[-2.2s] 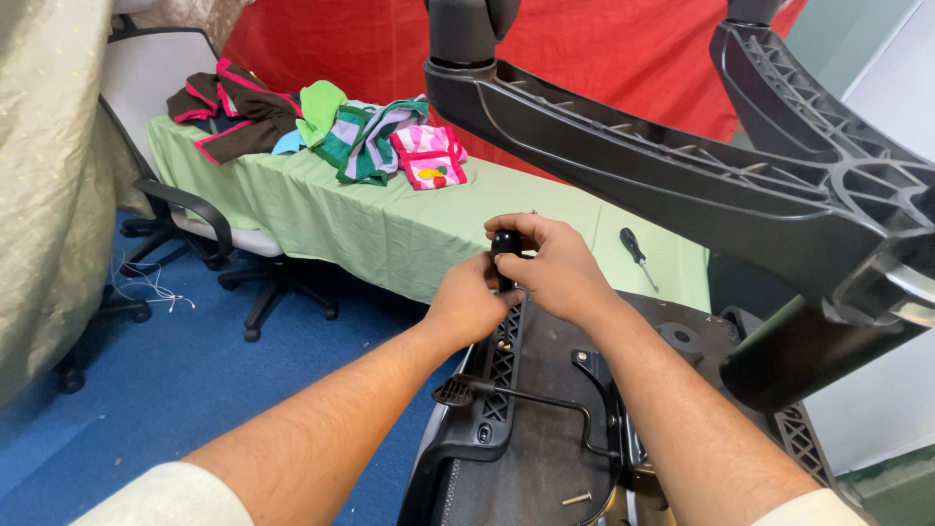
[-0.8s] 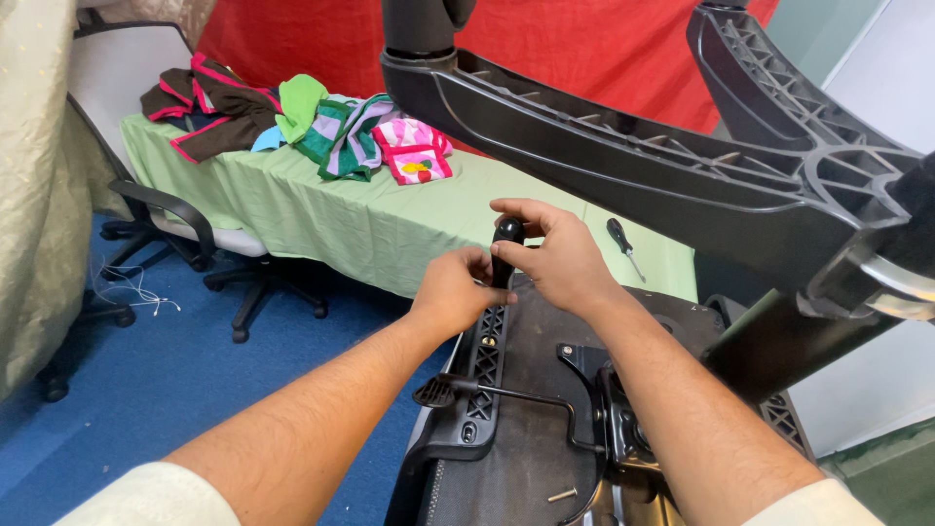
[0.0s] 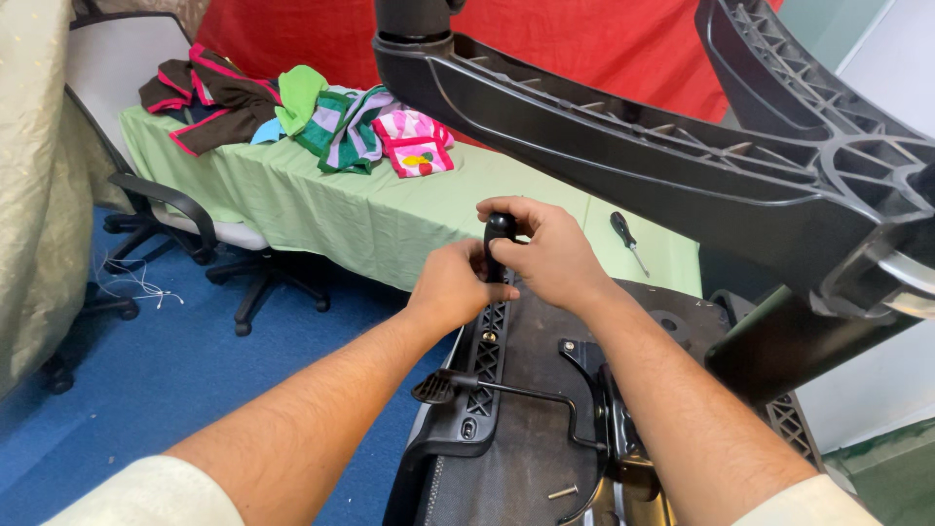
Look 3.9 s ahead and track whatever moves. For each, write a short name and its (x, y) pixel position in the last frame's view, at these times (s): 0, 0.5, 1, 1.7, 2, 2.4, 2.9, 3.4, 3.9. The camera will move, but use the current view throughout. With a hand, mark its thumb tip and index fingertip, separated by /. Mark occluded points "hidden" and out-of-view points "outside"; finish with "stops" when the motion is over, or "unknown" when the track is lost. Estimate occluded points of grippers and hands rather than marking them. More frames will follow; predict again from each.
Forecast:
left hand: (510, 297)/(487, 272) (515, 294)/(492, 279) (515, 288)/(508, 276) (510, 277)/(505, 263) (512, 281)/(505, 263) (508, 287)/(505, 266) (514, 292)/(501, 257) (519, 292)/(502, 275) (503, 283)/(500, 260)

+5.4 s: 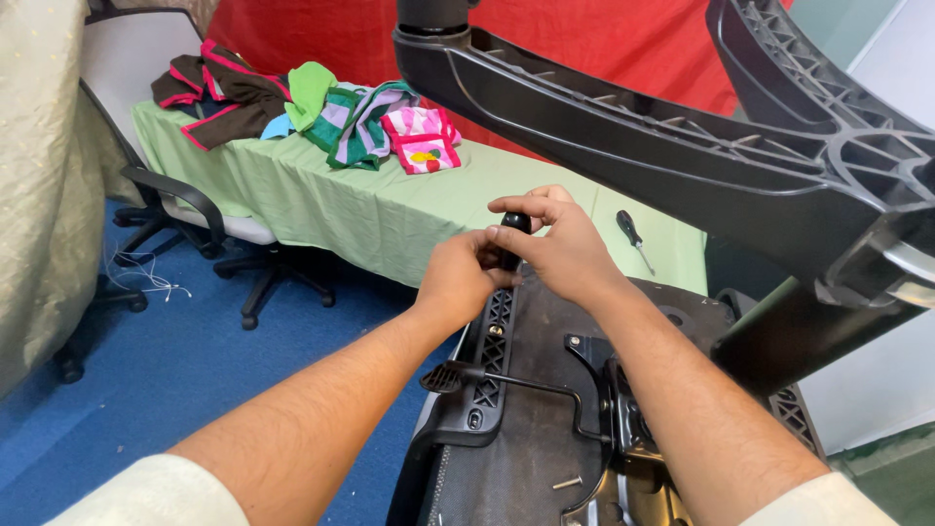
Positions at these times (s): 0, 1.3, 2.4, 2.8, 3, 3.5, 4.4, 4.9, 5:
left hand: (514, 282)/(507, 257) (510, 286)/(505, 264) (510, 288)/(496, 264) (514, 290)/(506, 271) (509, 289)/(493, 256) (502, 287)/(494, 272) (519, 287)/(503, 268) (516, 283)/(514, 260) (518, 289)/(510, 269)

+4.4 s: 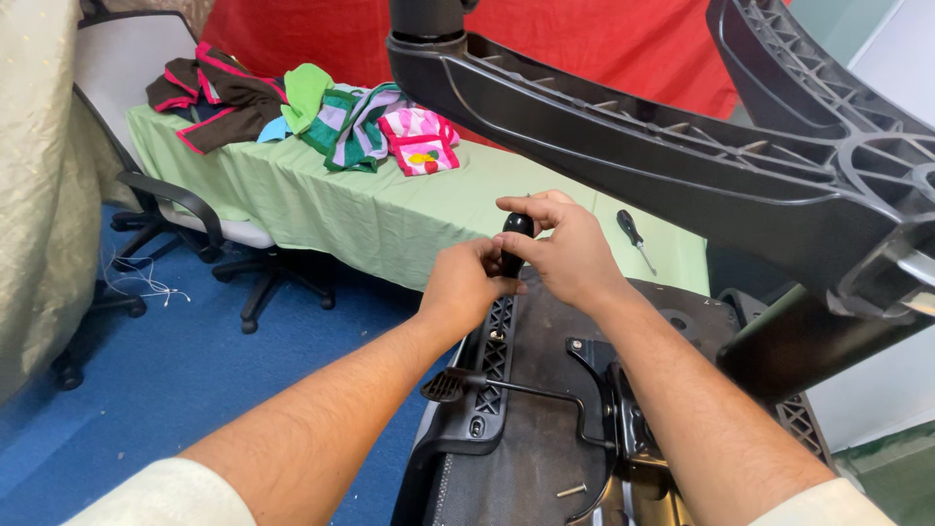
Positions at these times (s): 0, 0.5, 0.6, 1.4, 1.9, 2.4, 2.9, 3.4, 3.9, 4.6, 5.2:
black-handled screwdriver: (513, 253) (514, 253) (515, 257) (514, 254) (507, 249) (511, 248) (515, 254) (535, 261) (526, 255) (518, 252) (518, 251)
left hand: (522, 292)/(506, 272) (518, 287)/(516, 264) (520, 293)/(512, 273) (522, 295)/(507, 274) (514, 285)/(509, 269) (513, 288)/(503, 266) (525, 303)/(500, 286) (540, 296)/(535, 271) (533, 294)/(528, 279) (522, 297)/(521, 278) (517, 289)/(519, 271)
right hand: (498, 243)/(499, 204) (514, 242)/(495, 218) (502, 244)/(499, 221) (502, 248)/(496, 207) (508, 249)/(487, 210) (506, 245)/(498, 215) (508, 248)/(510, 199) (518, 252)/(519, 226) (526, 257)/(520, 213) (516, 254)/(502, 222) (518, 247)/(504, 219)

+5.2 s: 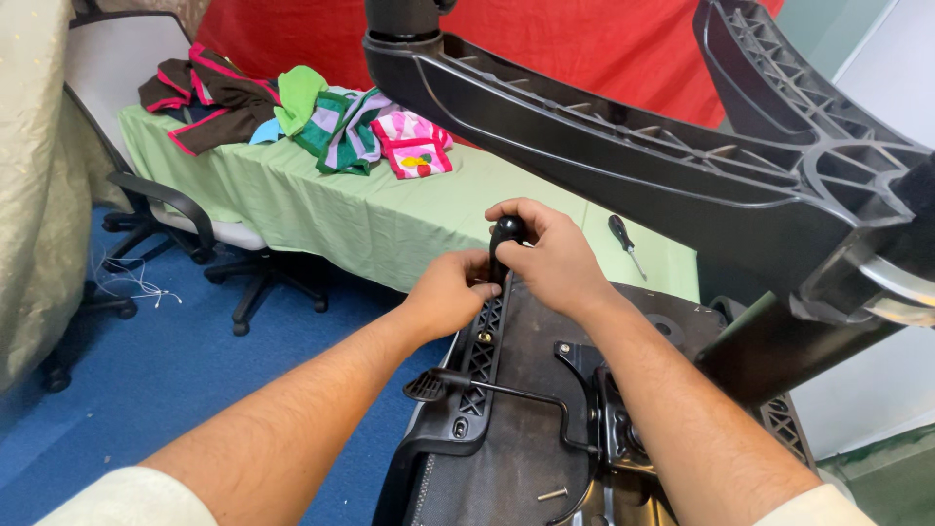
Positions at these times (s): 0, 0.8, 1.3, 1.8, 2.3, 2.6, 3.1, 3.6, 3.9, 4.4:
left hand: (500, 291)/(503, 273) (501, 292)/(500, 281) (504, 303)/(493, 274) (501, 312)/(481, 295) (494, 292)/(494, 272) (500, 300)/(485, 280) (500, 298)/(500, 280) (495, 299)/(486, 270) (498, 299)/(491, 277) (498, 294)/(492, 274)
right hand: (500, 249)/(487, 220) (484, 254)/(473, 222) (482, 252)/(487, 207) (472, 253)/(475, 219) (488, 253)/(477, 215) (479, 250)/(481, 215) (487, 252)/(479, 220) (482, 260)/(466, 225) (483, 255)/(463, 224) (483, 246)/(473, 214)

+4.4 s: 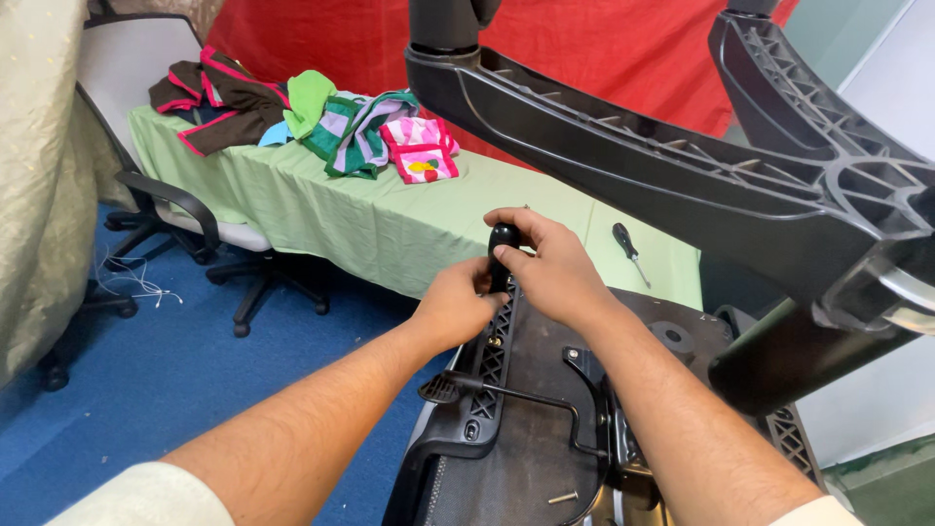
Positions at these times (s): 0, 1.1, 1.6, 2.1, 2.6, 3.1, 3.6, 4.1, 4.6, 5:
black-handled screwdriver: (500, 259) (511, 264) (511, 258) (510, 259) (511, 262) (520, 262) (521, 262) (522, 270) (520, 268) (509, 273)
left hand: (509, 300)/(503, 280) (519, 305)/(500, 285) (511, 298)/(506, 282) (507, 300)/(510, 281) (518, 313)/(494, 293) (518, 307)/(513, 290) (521, 302)/(524, 269) (520, 307)/(510, 287) stops
right hand: (497, 252)/(487, 220) (498, 253)/(493, 229) (503, 248)/(496, 218) (508, 254)/(496, 220) (499, 258)/(507, 217) (511, 248)/(510, 217) (522, 257)/(517, 225) (512, 264)/(513, 228) (521, 257)/(507, 221) (504, 266)/(516, 210)

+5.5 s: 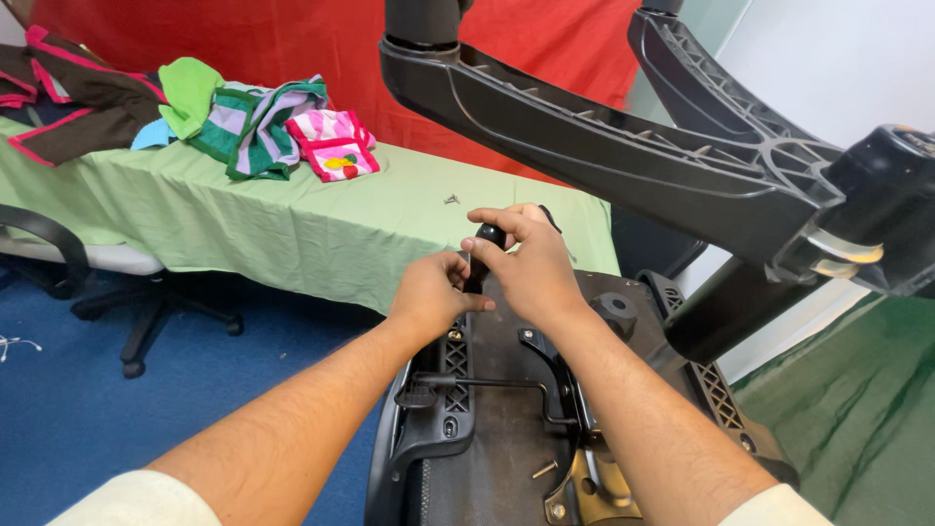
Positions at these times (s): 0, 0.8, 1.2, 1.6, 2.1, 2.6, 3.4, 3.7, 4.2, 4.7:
left hand: (486, 312)/(463, 289) (482, 299)/(470, 272) (477, 298)/(465, 277) (478, 282)/(474, 261) (487, 301)/(459, 283) (477, 286)/(472, 271) (477, 295)/(466, 277) (481, 292)/(457, 278) (482, 284)/(467, 272) (475, 286)/(472, 270)
right hand: (471, 250)/(475, 225) (466, 246)/(472, 194) (465, 239)/(462, 208) (476, 235)/(468, 197) (465, 247)/(477, 193) (466, 235)/(463, 208) (469, 238)/(471, 210) (473, 242)/(466, 210) (465, 238)/(468, 198) (462, 236)/(461, 217)

